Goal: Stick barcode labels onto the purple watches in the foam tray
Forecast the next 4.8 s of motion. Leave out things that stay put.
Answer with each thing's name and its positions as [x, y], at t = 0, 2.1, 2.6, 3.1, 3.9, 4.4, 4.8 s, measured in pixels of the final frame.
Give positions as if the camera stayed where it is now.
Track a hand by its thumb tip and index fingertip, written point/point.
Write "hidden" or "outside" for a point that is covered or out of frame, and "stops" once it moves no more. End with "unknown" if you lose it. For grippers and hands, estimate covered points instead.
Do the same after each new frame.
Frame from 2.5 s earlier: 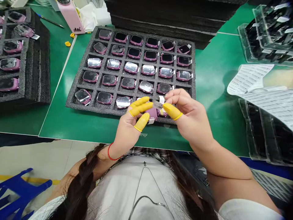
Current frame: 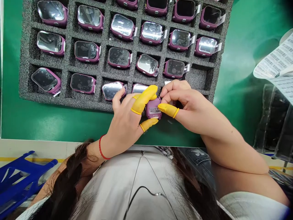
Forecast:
purple smartwatch: [154, 109] [200, 76] stops
small barcode label: [155, 111] [204, 78] stops
left hand: [161, 122]/[159, 93] [182, 87]/[176, 73] [168, 111]/[168, 112] [163, 122]/[162, 118] [161, 119]/[161, 119] [159, 120]/[162, 119] [155, 120]/[162, 120]
right hand: [159, 107]/[164, 114] [220, 70]/[209, 68] [210, 78]/[202, 81] [191, 96]/[184, 99] [201, 89]/[192, 91] [234, 85]/[223, 87] [211, 92]/[206, 85]

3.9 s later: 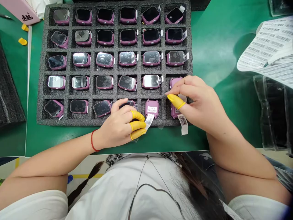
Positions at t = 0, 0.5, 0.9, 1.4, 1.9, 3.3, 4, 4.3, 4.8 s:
left hand: [144, 128]/[144, 127] [143, 128]/[144, 127] [140, 129]/[144, 128] [140, 125]/[143, 125] [183, 94]/[186, 88] [183, 104]/[186, 98] [180, 103]/[185, 96] [180, 103]/[185, 96] [184, 104]/[185, 96]
right hand: [171, 97]/[165, 100] [200, 90]/[193, 92] [186, 97]/[181, 92] [185, 97]/[181, 94] [192, 97]/[188, 94] [188, 96]/[194, 100] [186, 97]/[192, 102] [185, 97]/[190, 101] [187, 99]/[191, 103]

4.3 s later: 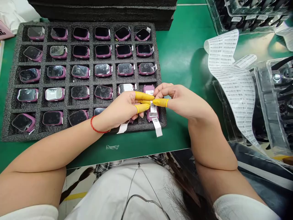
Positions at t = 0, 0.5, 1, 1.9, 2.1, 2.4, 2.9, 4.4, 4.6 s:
left hand: [150, 108]/[155, 101] [153, 108]/[155, 101] [149, 109]/[156, 101] [152, 112]/[157, 103] [150, 112]/[157, 103] [150, 112]/[156, 102] [150, 112]/[157, 103] [152, 107]/[152, 93] [153, 109]/[153, 92]
right hand: [154, 102]/[158, 106] [156, 104]/[158, 107] [156, 103]/[158, 107] [157, 101]/[163, 104] [154, 103]/[161, 106] [154, 103]/[161, 106] [155, 102]/[160, 106] [155, 104]/[154, 98] [154, 103]/[155, 90]

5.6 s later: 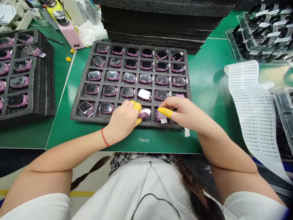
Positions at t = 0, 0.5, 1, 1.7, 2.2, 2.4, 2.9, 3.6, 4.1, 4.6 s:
left hand: [143, 113]/[137, 113] [144, 118]/[139, 113] [145, 120]/[141, 111] [146, 120]/[146, 121] stops
right hand: [160, 111]/[161, 115] [150, 110]/[148, 106] [153, 114]/[149, 119] [151, 122]/[150, 125] [151, 122]/[148, 123] [152, 121]/[148, 122] [152, 126]/[147, 122] [153, 125]/[146, 121] [151, 121]/[148, 124] [152, 122]/[150, 126]

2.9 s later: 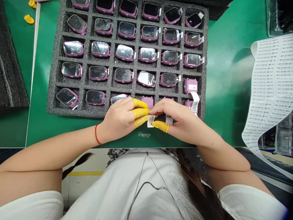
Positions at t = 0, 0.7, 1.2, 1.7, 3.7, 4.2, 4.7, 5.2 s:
small barcode label: hidden hidden hidden hidden hidden [156, 108] [147, 106] [147, 106]
left hand: [147, 116]/[147, 113] [148, 116]/[148, 113] [147, 115]/[146, 114] [146, 116]/[147, 113] [156, 138]/[164, 120] [147, 140]/[158, 132] [144, 134]/[157, 130] [144, 133]/[156, 129]

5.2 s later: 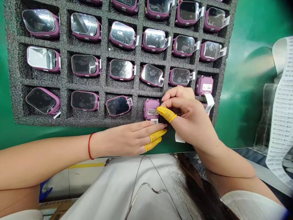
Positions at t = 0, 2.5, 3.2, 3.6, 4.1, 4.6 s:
right hand: [159, 107]/[159, 115] [221, 66]/[212, 62] [219, 65]/[212, 62] [218, 66]/[213, 61] [220, 61]/[210, 65] [222, 70]/[211, 73]

